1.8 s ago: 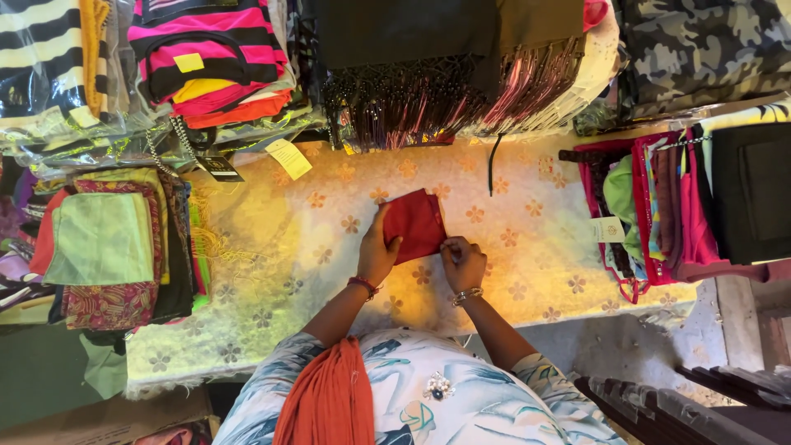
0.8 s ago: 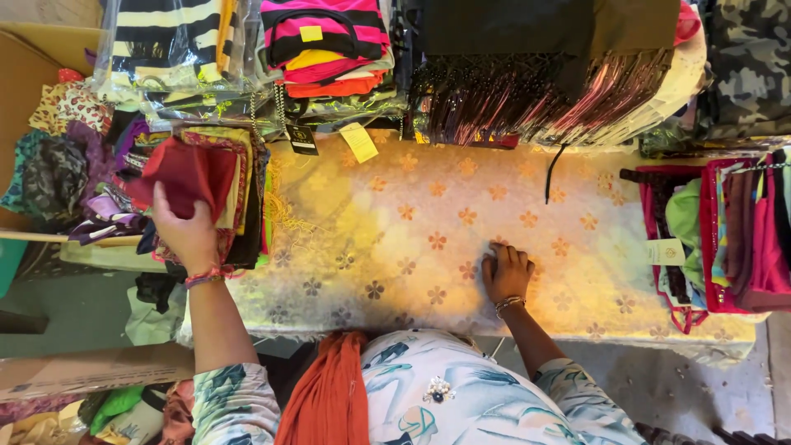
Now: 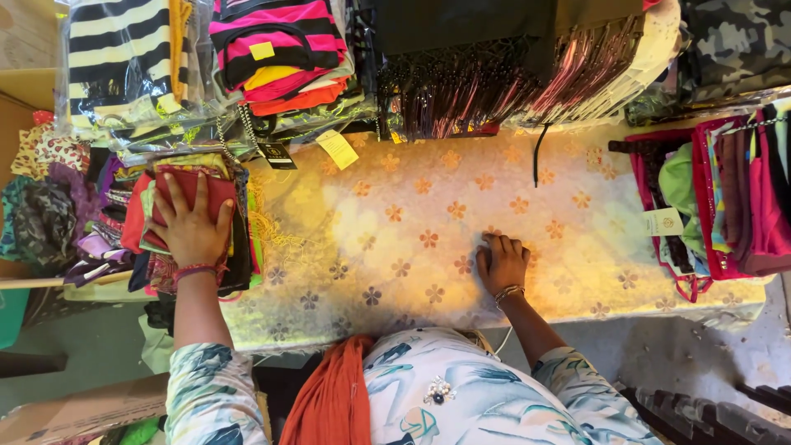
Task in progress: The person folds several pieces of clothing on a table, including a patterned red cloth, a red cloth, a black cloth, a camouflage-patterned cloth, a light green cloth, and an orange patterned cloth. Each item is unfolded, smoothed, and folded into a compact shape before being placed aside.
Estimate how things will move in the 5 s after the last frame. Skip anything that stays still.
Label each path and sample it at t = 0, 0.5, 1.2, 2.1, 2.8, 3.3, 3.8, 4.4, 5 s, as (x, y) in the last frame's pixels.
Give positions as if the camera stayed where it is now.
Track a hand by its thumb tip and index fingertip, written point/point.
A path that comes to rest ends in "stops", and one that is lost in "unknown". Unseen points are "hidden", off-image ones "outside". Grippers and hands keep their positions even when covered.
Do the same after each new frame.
orange patterned cloth: hidden hidden hidden hidden (218, 413) (387, 293) (474, 246) (582, 213) (534, 218)
left hand: (230, 204)/(205, 175) (227, 202)/(168, 180) (213, 188)/(156, 173) (190, 405)/(186, 403) (287, 286)/(285, 268) (447, 288)/(436, 262) (346, 297)/(339, 292) (443, 251)/(426, 219) (412, 278)/(385, 244)
right hand: (482, 251)/(486, 237) (481, 252)/(485, 237) (482, 251)/(486, 237) (484, 249)/(487, 235) (485, 251)/(489, 236) (462, 270)/(482, 221) (564, 189)/(561, 189) outside outside

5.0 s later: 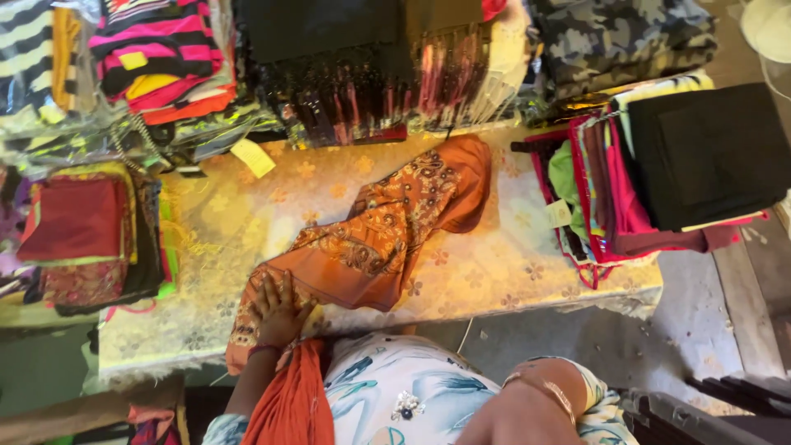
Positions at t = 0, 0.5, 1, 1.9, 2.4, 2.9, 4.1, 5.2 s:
orange patterned cloth: (368, 235) (359, 250) (359, 250) (344, 243) (334, 242) (346, 226) (307, 253) (320, 227)
left hand: (316, 303)/(287, 271) (308, 314)/(278, 282) (313, 311)/(283, 279) (288, 214)/(287, 205) (274, 207)/(275, 203) (319, 247)/(317, 245) outside (216, 269)/(220, 268)
right hand: outside outside outside (416, 218)/(406, 206) (433, 187)/(423, 171) (438, 188)/(430, 182) (546, 227)/(545, 220) (478, 225)/(485, 208)

